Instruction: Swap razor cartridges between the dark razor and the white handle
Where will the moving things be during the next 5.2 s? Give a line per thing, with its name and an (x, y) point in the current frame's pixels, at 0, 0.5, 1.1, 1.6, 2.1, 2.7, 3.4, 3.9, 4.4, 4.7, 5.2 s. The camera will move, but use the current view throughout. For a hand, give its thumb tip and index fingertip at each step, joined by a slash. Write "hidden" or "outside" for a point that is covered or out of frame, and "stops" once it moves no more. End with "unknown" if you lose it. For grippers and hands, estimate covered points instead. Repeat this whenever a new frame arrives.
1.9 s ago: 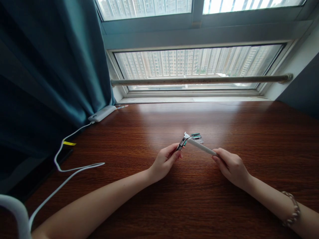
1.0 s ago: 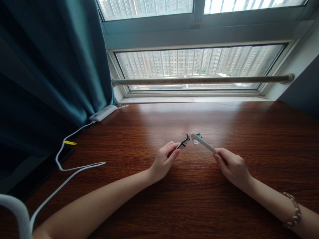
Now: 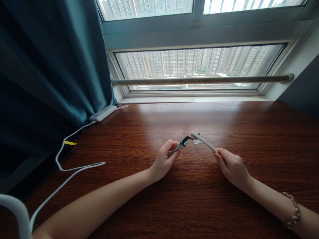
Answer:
black and silver razor handle: (178, 147) (178, 148) (178, 148) (180, 147) (181, 148) (178, 148) (175, 145) (176, 146) (175, 143) stops
white toothbrush: (210, 146) (206, 149) (202, 153) (206, 149) (209, 148) (210, 147) (208, 146) (207, 148) (212, 141) (213, 143) (213, 140)
left hand: (181, 151)/(181, 149) (183, 153)/(180, 148) (183, 153)/(181, 147) (181, 151)/(183, 149) (180, 150)/(184, 150) (180, 152)/(180, 147) (176, 148)/(176, 146) (177, 148)/(176, 146) (175, 143)/(176, 145) (174, 142)/(173, 145) (177, 140)/(174, 134)
right hand: (216, 156)/(212, 155) (215, 159)/(212, 157) (212, 160)/(208, 158) (213, 159)/(210, 157) (216, 157)/(212, 157) (218, 157)/(213, 157) (215, 157)/(212, 154) (214, 156)/(211, 156) (219, 147)/(216, 152) (217, 149)/(215, 148) (219, 147)/(216, 151)

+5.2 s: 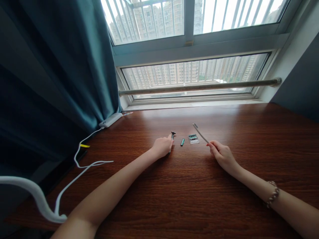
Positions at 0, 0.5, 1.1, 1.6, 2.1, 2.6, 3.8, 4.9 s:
white toothbrush: (205, 139) (172, 142) (164, 145) (168, 150) (167, 150) (170, 148) (181, 146) (182, 146)
green and black razor cartridge: (182, 142) (182, 142) (182, 141) (178, 141) (178, 141) (192, 129) (195, 137) (197, 138)
left hand: (175, 141)/(172, 136) (175, 137)/(182, 144) (171, 133)/(172, 139) (179, 141)/(180, 147) (178, 140)/(179, 146) (175, 137)/(179, 144) (184, 148)/(184, 153) (185, 148)/(186, 153)
right hand: (210, 145)/(208, 148) (175, 152)/(176, 156) (181, 145)/(182, 134) (180, 147)/(183, 132) (180, 147)/(184, 131) (195, 132)/(194, 127) (199, 139)/(193, 136) (199, 139)/(194, 136)

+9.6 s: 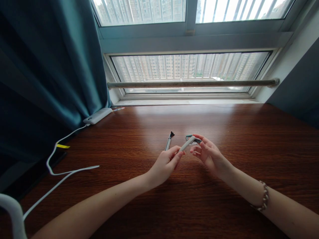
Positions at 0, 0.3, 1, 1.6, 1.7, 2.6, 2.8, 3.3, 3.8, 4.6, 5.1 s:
white toothbrush: (180, 150) (181, 152) (178, 149) (178, 149) (178, 149) (179, 150) (177, 148) (180, 151) (182, 153) (174, 160) (176, 153)
green and black razor cartridge: (197, 141) (198, 141) (196, 140) (196, 142) (197, 141) (197, 143) (197, 141) (197, 142) (197, 140) (185, 159) (195, 141)
left hand: (183, 153)/(185, 157) (183, 154)/(186, 158) (182, 152)/(184, 156) (182, 151)/(184, 156) (182, 152)/(184, 156) (183, 153)/(185, 157) (181, 151)/(183, 156) (183, 154)/(185, 158) (185, 157)/(187, 161) (186, 158)/(188, 164) (179, 148)/(189, 157)
right hand: (200, 143)/(196, 136) (200, 144)/(195, 136) (199, 145)/(196, 135) (197, 148)/(195, 137) (198, 147)/(195, 137) (198, 149)/(196, 137) (198, 148)/(197, 133) (198, 146)/(199, 130) (199, 146)/(202, 130) (188, 168)/(190, 142) (198, 150)/(202, 129)

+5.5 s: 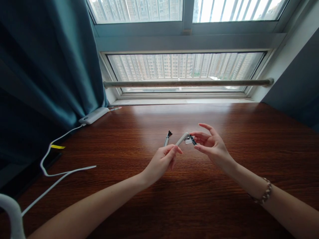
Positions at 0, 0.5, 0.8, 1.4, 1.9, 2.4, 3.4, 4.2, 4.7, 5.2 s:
white toothbrush: (174, 149) (177, 149) (177, 149) (178, 151) (177, 149) (168, 151) (177, 151) (179, 153) (176, 149) (176, 149)
green and black razor cartridge: (193, 141) (194, 141) (194, 141) (194, 141) (190, 147) (184, 155) hidden hidden (191, 146) (189, 145)
left hand: (178, 147)/(183, 155) (180, 151)/(183, 157) (180, 151)/(183, 157) (182, 153)/(184, 160) (180, 152)/(182, 158) (180, 149)/(179, 154) (179, 151)/(178, 162) (182, 154)/(180, 164) (179, 150)/(178, 160) (179, 151)/(178, 161)
right hand: (195, 147)/(200, 126) (196, 148)/(201, 126) (196, 148)/(201, 127) (194, 150)/(203, 126) (192, 156)/(201, 128) (188, 165)/(193, 135) (192, 150)/(189, 146) (193, 150)/(191, 140) (192, 154)/(197, 130) (192, 153)/(188, 137)

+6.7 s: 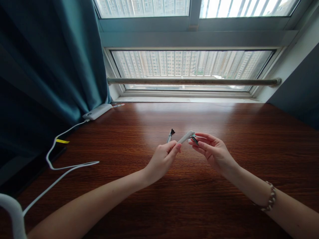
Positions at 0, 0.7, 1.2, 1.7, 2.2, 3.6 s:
white toothbrush: (177, 145) (175, 145) (171, 152) (172, 158) stops
green and black razor cartridge: (195, 140) (201, 136) (199, 137) (203, 138) (201, 139) (194, 147)
clear plastic cartridge case with spare blades: (191, 137) (191, 137) (191, 137) (191, 137) (190, 141) (184, 149)
right hand: (200, 144)/(197, 135) (203, 137)/(200, 132) (201, 138)/(199, 136) (194, 142)/(198, 136) (193, 145)/(193, 137) (194, 144)/(192, 141)

